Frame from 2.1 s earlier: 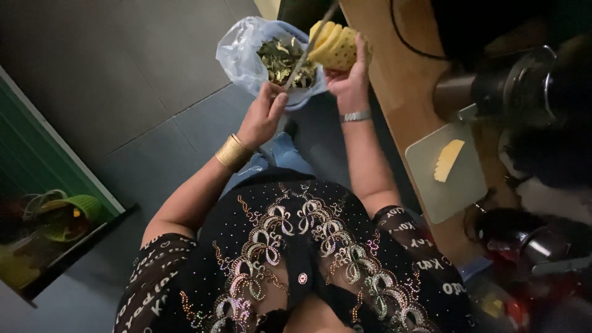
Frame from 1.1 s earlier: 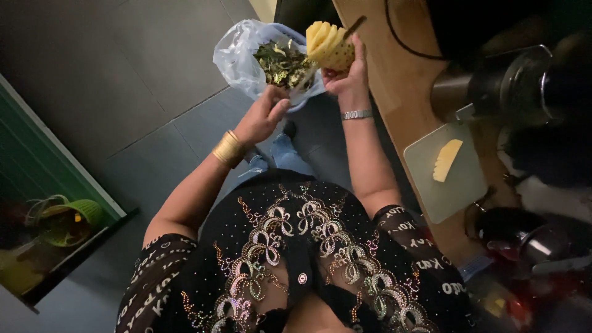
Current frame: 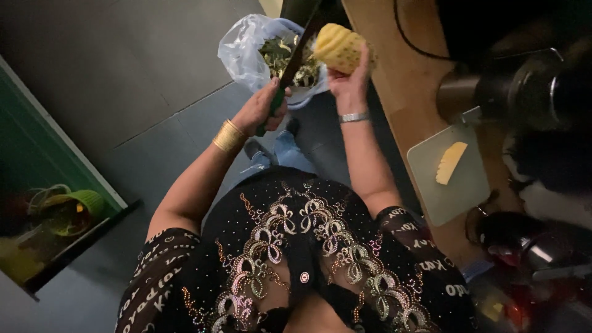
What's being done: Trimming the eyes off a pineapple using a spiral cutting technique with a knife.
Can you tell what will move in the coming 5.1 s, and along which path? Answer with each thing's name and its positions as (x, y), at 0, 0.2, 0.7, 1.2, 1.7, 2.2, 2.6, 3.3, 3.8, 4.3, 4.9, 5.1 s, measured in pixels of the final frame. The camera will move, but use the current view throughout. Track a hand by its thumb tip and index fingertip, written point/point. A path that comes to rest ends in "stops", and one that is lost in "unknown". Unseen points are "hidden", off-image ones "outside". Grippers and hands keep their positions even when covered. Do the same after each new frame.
peeled pineapple: (342, 49) (339, 47) (318, 47) (354, 37) (367, 34) (369, 31) (367, 35) (369, 32) (353, 49) (377, 16) (376, 17) (365, 20)
long knife with green handle: (292, 67) (284, 63) (281, 58) (290, 61) (344, 66) (345, 69) (341, 72) (342, 66) (340, 65) stops
left hand: (276, 78)/(290, 95) (270, 75)/(279, 93) (265, 74)/(277, 91) (270, 89)/(278, 95) (300, 115)/(304, 109) (296, 120)/(303, 115) (297, 119)/(302, 115) (295, 113)/(315, 126) (294, 99)/(306, 145) (302, 101)/(308, 97) (305, 111)/(301, 107) (309, 102)/(305, 97)
right hand: (366, 44)/(348, 49) (365, 51)/(340, 46) (342, 46)/(320, 44) (366, 55)/(362, 34) (379, 48)/(391, 21) (365, 55)/(400, 21) (364, 57)/(399, 20) (370, 59)/(401, 20) (352, 76)/(386, 30) (397, 31)/(400, 7) (396, 39)/(387, 11) (388, 27)/(374, 17)

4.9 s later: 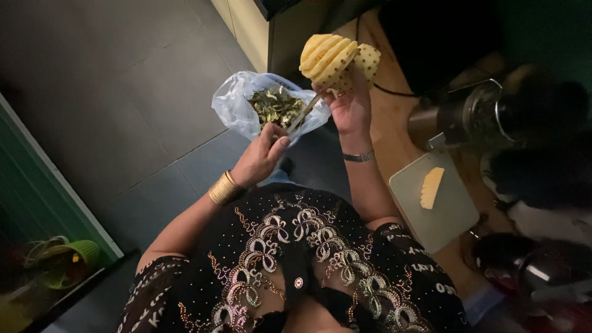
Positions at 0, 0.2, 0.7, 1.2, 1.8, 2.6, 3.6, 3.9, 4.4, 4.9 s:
peeled pineapple: (339, 63) (330, 66) (336, 59) (327, 65) (339, 68) (332, 65) (325, 61) (313, 68) (315, 66) (327, 83)
long knife with green handle: (314, 102) (313, 100) (312, 81) (305, 85) (313, 96) (319, 90) (304, 82) (297, 78) (297, 78) (276, 95)
left hand: (287, 139)/(284, 138) (290, 133)/(287, 131) (282, 112)/(290, 128) (279, 114)/(289, 135) (295, 121)/(292, 120) (300, 122)/(288, 122) (281, 107)/(280, 120) (281, 99)/(291, 113) (286, 84)/(297, 107) (264, 96)/(275, 116)
right hand: (356, 77)/(348, 59) (349, 69)/(338, 63) (357, 64)/(344, 58) (349, 63)/(335, 69) (362, 69)/(349, 67) (357, 62)/(336, 65) (349, 54)/(335, 63) (335, 62)/(328, 68) (330, 55)/(331, 55) (353, 80)/(327, 80)

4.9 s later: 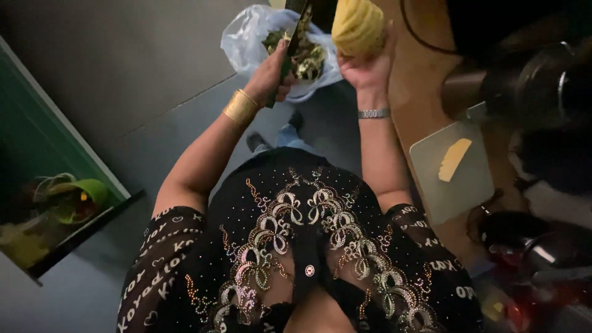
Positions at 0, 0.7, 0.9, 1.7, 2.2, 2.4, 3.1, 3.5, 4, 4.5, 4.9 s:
peeled pineapple: (358, 27) (322, 35) (322, 43) (340, 37) (360, 47) (367, 43) (363, 68) (348, 75) (326, 105) (335, 54) (362, 53)
long knife with green handle: (296, 39) (286, 56) (289, 56) (265, 35) (262, 55) (266, 43) (283, 59) (276, 41) (290, 44) (262, 1) (284, 19)
left hand: (283, 40)/(292, 66) (276, 55)/(283, 81) (278, 55)/(285, 80) (251, 54)/(266, 73) (248, 94)/(262, 102) (249, 88)/(265, 96) (260, 100)/(275, 101) (253, 91)/(273, 91) (295, 64)/(306, 63) (293, 37)/(291, 25) (323, 48)/(313, 37)
right hand: (391, 26)/(358, 22) (350, 38)/(328, 35) (350, 45)/(329, 43) (368, 36)/(352, 25) (394, 45)/(375, 20) (406, 43)/(378, 14) (407, 50)/(362, 35) (383, 71)/(327, 54) (343, 98)/(314, 71) (408, 83)/(345, 38) (395, 63)/(378, 32)

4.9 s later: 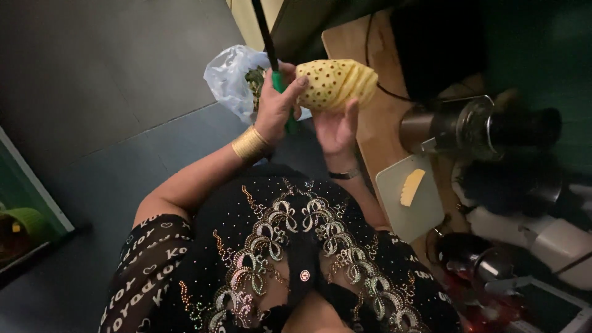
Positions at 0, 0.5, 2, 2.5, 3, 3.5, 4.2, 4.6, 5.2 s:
peeled pineapple: (336, 85) (378, 72) (373, 80) (387, 71) (387, 72) hidden hidden hidden hidden
long knife with green handle: (270, 51) (314, 92) (333, 85) (335, 80) (337, 84) (323, 62) (337, 90) (340, 91) (341, 89)
left hand: (304, 78)/(293, 69) (290, 112)/(307, 105) (302, 127)/(314, 129) (295, 114)/(312, 150) (300, 114)/(301, 163) (293, 100)/(312, 129) (300, 130)/(304, 134) stops
right hand: (363, 95)/(347, 70) (397, 86)/(380, 64) (387, 95)/(379, 70) (401, 91)/(387, 68) (405, 92)/(387, 69) unknown

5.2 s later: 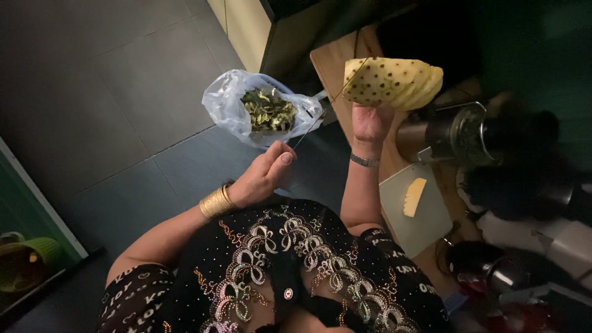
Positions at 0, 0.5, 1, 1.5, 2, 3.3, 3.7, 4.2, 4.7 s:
peeled pineapple: hidden hidden hidden (374, 82) (369, 91) (341, 106) (363, 98) (362, 104) (371, 103)
long knife with green handle: (326, 109) (317, 111) (310, 91) (313, 101) (311, 101) (312, 109) (317, 118) (304, 117) (326, 120)
left hand: (288, 155)/(293, 158) (289, 149)/(295, 156) (285, 132)/(302, 143) (280, 138)/(306, 160) (282, 130)/(295, 172) (290, 146)/(295, 153) (292, 153)/(297, 163) (284, 156)/(292, 166) (290, 165)/(296, 171)

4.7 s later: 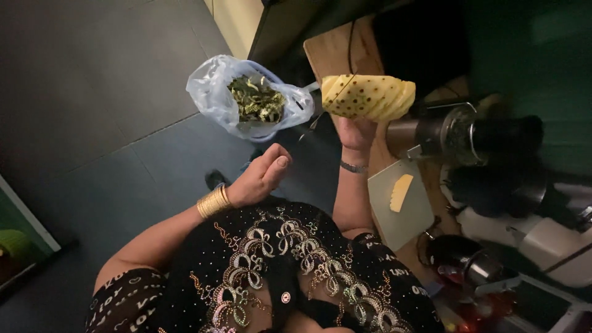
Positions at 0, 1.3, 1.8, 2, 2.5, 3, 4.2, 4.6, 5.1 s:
peeled pineapple: (368, 97) (367, 93) (365, 95) (348, 103) (361, 77) (359, 75) (357, 71) (362, 68) (357, 72)
long knife with green handle: (322, 113) (313, 100) (309, 103) (305, 97) (316, 101) (320, 103) (316, 99) (308, 95) (303, 102)
left hand: (284, 159)/(290, 164) (283, 130)/(299, 160) (278, 128)/(298, 161) (277, 122)/(297, 154) (289, 139)/(288, 141) (291, 143)/(284, 140) (292, 134)/(289, 137) (278, 136)/(286, 149) (274, 136)/(287, 162)
right hand: (359, 114)/(373, 85) (356, 106)/(365, 77) (356, 102)/(362, 75) (358, 100)/(362, 74) (373, 76)/(363, 66) (376, 70)/(358, 69) (373, 66)/(357, 66) (377, 60)/(364, 61) (373, 66)/(355, 71)

